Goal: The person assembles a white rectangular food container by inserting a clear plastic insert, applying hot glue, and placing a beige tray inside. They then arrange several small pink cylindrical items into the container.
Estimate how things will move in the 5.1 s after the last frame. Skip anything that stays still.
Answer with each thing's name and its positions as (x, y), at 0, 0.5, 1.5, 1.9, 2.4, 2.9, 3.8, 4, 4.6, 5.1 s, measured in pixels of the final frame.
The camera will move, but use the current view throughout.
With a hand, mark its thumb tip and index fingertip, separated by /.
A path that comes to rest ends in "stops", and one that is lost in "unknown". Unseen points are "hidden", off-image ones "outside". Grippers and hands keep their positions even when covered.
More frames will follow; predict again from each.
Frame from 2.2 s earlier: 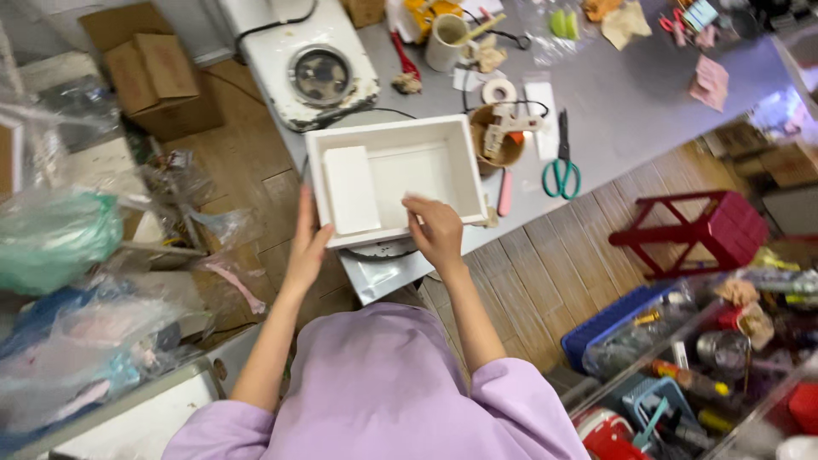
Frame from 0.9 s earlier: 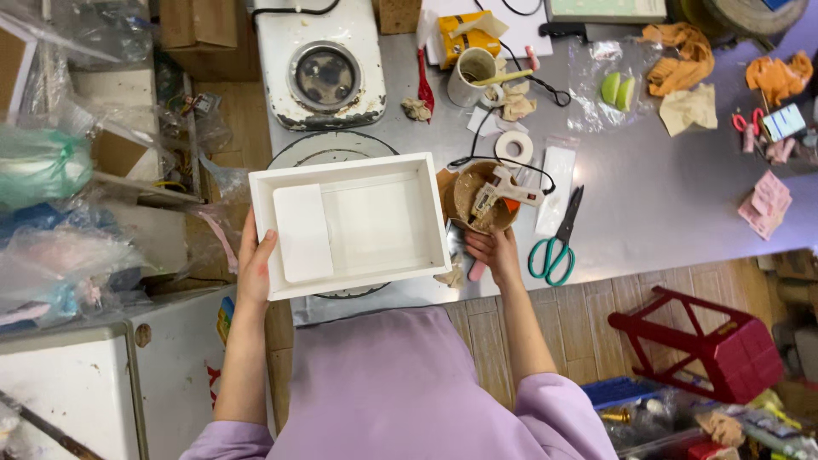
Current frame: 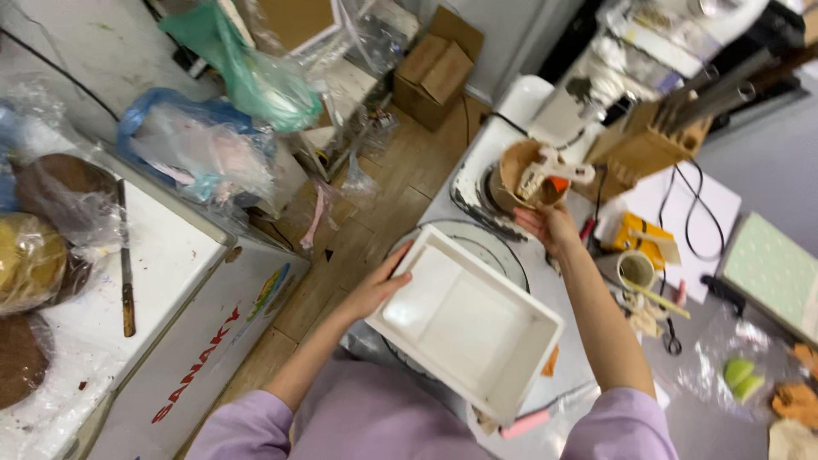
white rectangular box: (464, 323) (465, 324) (463, 340) (457, 345) (456, 345) (454, 339) (469, 332) (466, 331) (458, 333) (458, 332)
brown paper bowl with glue gun: (530, 178) (522, 198) stops
left hand: (410, 276)/(411, 243) (412, 275)/(410, 242) (417, 282)/(424, 251) (412, 289)/(423, 258) (408, 291)/(419, 260) (405, 285)/(414, 254) (427, 332)/(458, 295) (428, 327)/(463, 291) (399, 322)/(445, 292) (394, 337)/(442, 293)
right hand: (534, 196)/(527, 189) (598, 277)/(582, 264) (433, 358)/(446, 345) (443, 356)/(451, 356) (443, 359)/(449, 360) (433, 355)/(442, 354) (442, 313)/(441, 301) (440, 313)/(436, 305) (527, 391)/(562, 380) outside

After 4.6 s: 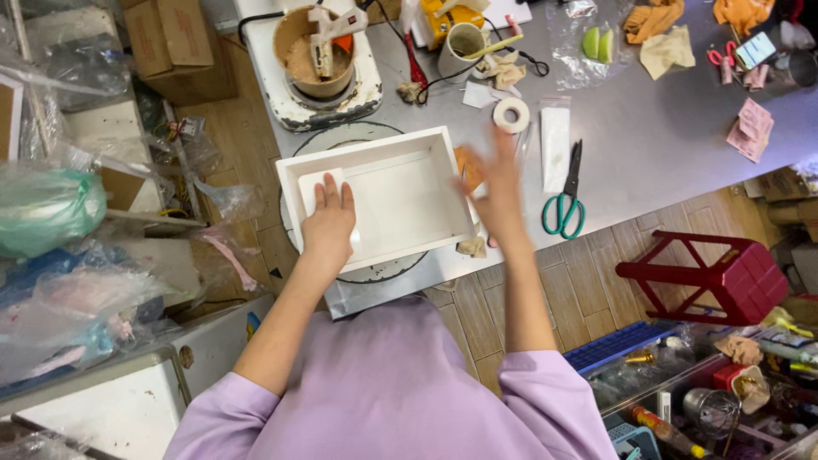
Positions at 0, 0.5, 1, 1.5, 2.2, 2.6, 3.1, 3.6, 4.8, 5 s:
teal-handled scissors: (569, 195) (569, 195) (588, 172) (590, 159) stops
pink-handled knife: (506, 199) (506, 199) (506, 199) (502, 169) (525, 163) stops
orange cloth: (467, 166) (467, 166) (467, 166) (467, 166) (467, 166) (467, 164) (466, 159) (467, 143) stops
crumpled beige wad: (472, 245) (472, 245) (472, 245) (472, 245) (472, 245) (472, 245) (472, 245) (471, 206) (408, 96) (447, 100)
left hand: (336, 242)/(342, 186) (345, 255)/(339, 189) (350, 255)/(337, 189) (345, 247)/(334, 184) (355, 255)/(339, 219) (375, 318)/(378, 295) (371, 323)/(372, 299) (421, 306)/(431, 287) (414, 288)/(426, 262) (417, 278)/(427, 261)
right hand: (456, 184)/(466, 151) (536, 215)/(554, 200) (544, 184)/(573, 167) (472, 192)/(480, 164) (526, 181)/(538, 158) (465, 173)/(481, 149) (466, 160)/(471, 131) (458, 228)/(463, 201) (413, 98)/(407, 88) (451, 110)/(451, 100)

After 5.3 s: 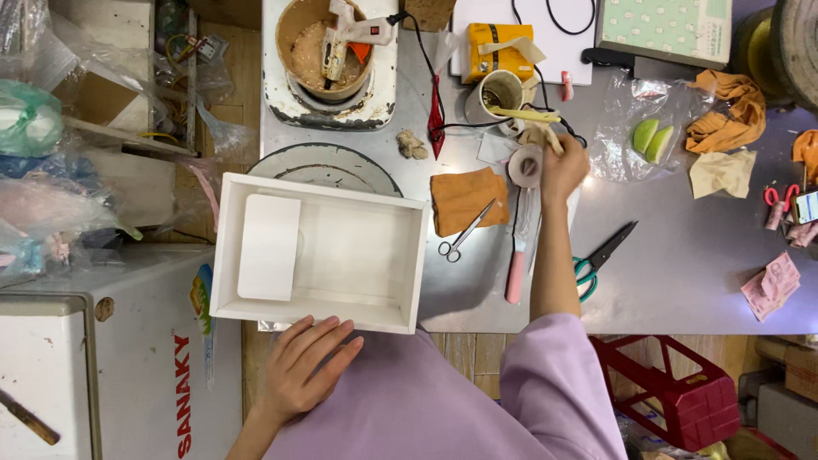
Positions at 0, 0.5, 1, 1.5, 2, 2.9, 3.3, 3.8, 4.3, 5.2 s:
orange cloth: (469, 201) (469, 201) (469, 201) (476, 196) (450, 221) (466, 283) (460, 290) stops
small metal scissors: (465, 234) (465, 234) (482, 257) (507, 253) stops
left hand: (338, 350)/(356, 340) (340, 337)/(355, 328) (339, 371)/(361, 366) (329, 385)/(346, 382) (321, 376)/(335, 368) (335, 394)/(352, 387) (270, 401)/(282, 395) (230, 433)/(248, 431) (220, 440)/(230, 436) (321, 216)/(328, 185)
right hand: (549, 137)/(557, 131) (527, 160)/(546, 140) (466, 300)/(478, 278) (428, 215)/(443, 181) (429, 255)/(435, 235) (439, 242)/(448, 212) (389, 317)/(413, 293) (338, 363)/(346, 345) (318, 379)/(330, 366) (352, 302)/(354, 291)

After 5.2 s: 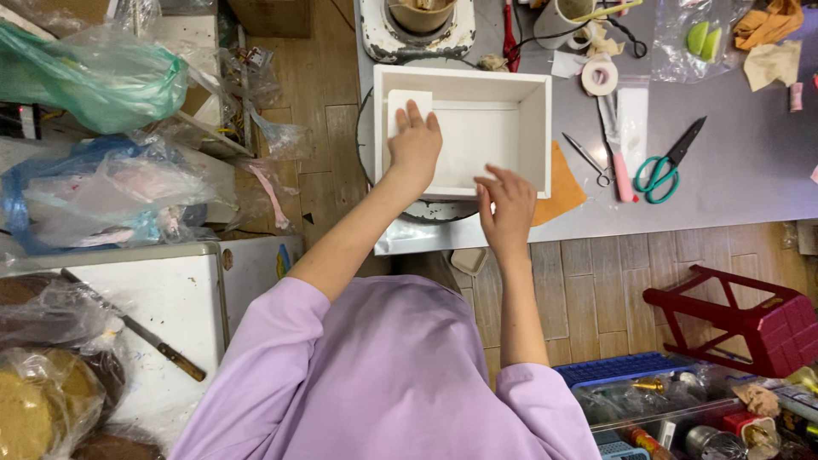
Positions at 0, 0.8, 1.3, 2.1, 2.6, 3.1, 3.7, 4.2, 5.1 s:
teal-handled scissors: (671, 162) (671, 162) (671, 162) (671, 162) (671, 162) (671, 162) (671, 162) (671, 162) (595, 202)
beige clamshell container: (469, 259) (469, 259) (469, 259) (469, 259) (469, 259) (459, 284) (453, 310) (326, 294) (177, 218)
left hand: (424, 137)/(429, 107) (387, 213)/(387, 189) (405, 394)/(415, 397) (467, 351)/(482, 335) (451, 251)/(443, 243) (459, 255)/(456, 245) (446, 350)/(436, 290) (282, 306)/(285, 296) (217, 251)/(191, 252)
right hand: (480, 185)/(481, 176) (455, 121)/(451, 124) (562, 216)/(557, 205) (484, 338)/(481, 333) (453, 277)/(459, 272) (443, 281)/(448, 266) (457, 323)/(457, 306) (619, 201)/(612, 198) (619, 134)/(643, 133)

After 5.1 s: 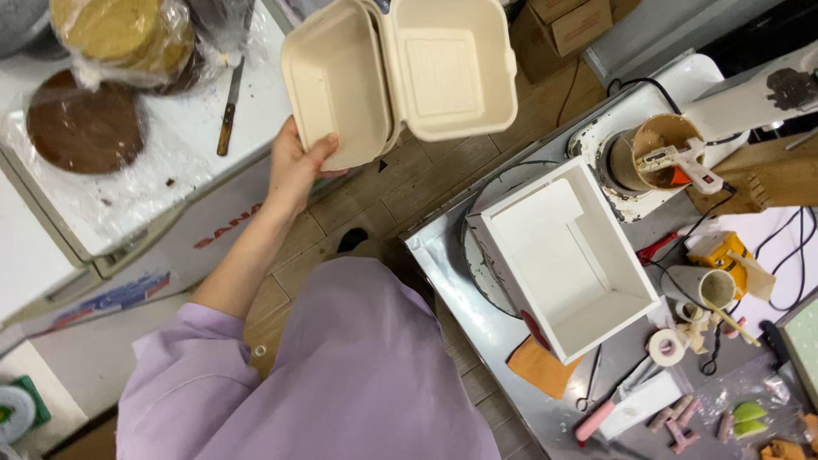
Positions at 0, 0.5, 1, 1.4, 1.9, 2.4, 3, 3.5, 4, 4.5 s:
teal-handled scissors: (547, 434) (510, 406) (506, 374) (504, 349) (487, 428) (413, 293) (457, 342) (529, 407) (602, 411) (638, 417)
beige clamshell container: (343, 87) (393, 103) (451, 305) (463, 201) (394, 106) (433, 121) (490, 222) (570, 283) (616, 295) (649, 323)
left hand: (333, 135)/(319, 112) (371, 142)/(371, 112) (425, 276)/(438, 258) (428, 218)/(439, 195) (367, 136)/(376, 109) (394, 140)/(405, 117) (449, 209)/(463, 193) (529, 257)/(545, 239) (570, 267)/(591, 241) (605, 283)/(642, 259)
right hand: (620, 418)/(634, 440) (506, 392)/(530, 391) (508, 366)/(532, 368) (495, 340)/(532, 351) (461, 394)/(481, 394) (399, 346)/(421, 271) (438, 415)/(459, 308) (501, 448)/(509, 364) (583, 455)/(567, 369) (630, 453)/(598, 376)

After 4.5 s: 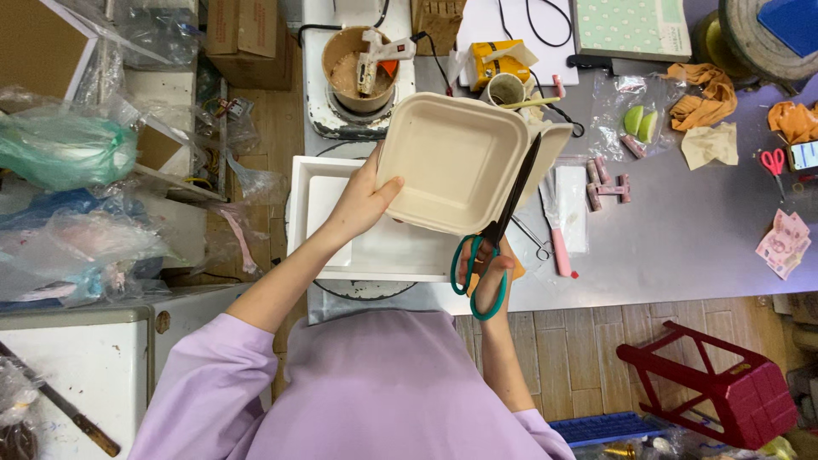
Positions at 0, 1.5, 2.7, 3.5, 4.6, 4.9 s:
teal-handled scissors: (495, 236) (501, 211) (448, 209) (504, 284) (551, 260) (543, 267)
beige clamshell container: (452, 162) (427, 84) (482, 156) stops
beige ribbed lid tray: hidden (476, 200) (367, 205) (453, 208) (410, 190) (399, 231)
left hand: (399, 177)/(397, 134) (403, 102)/(386, 76) (315, 182)/(317, 154) (418, 164)/(428, 154) (392, 181)/(398, 159) (399, 278)/(422, 243)
right hand: (514, 265)/(471, 232) (488, 209)/(505, 214) (432, 228)/(442, 202) (524, 320)/(479, 277) (544, 271)/(532, 257) (528, 265)/(541, 268)

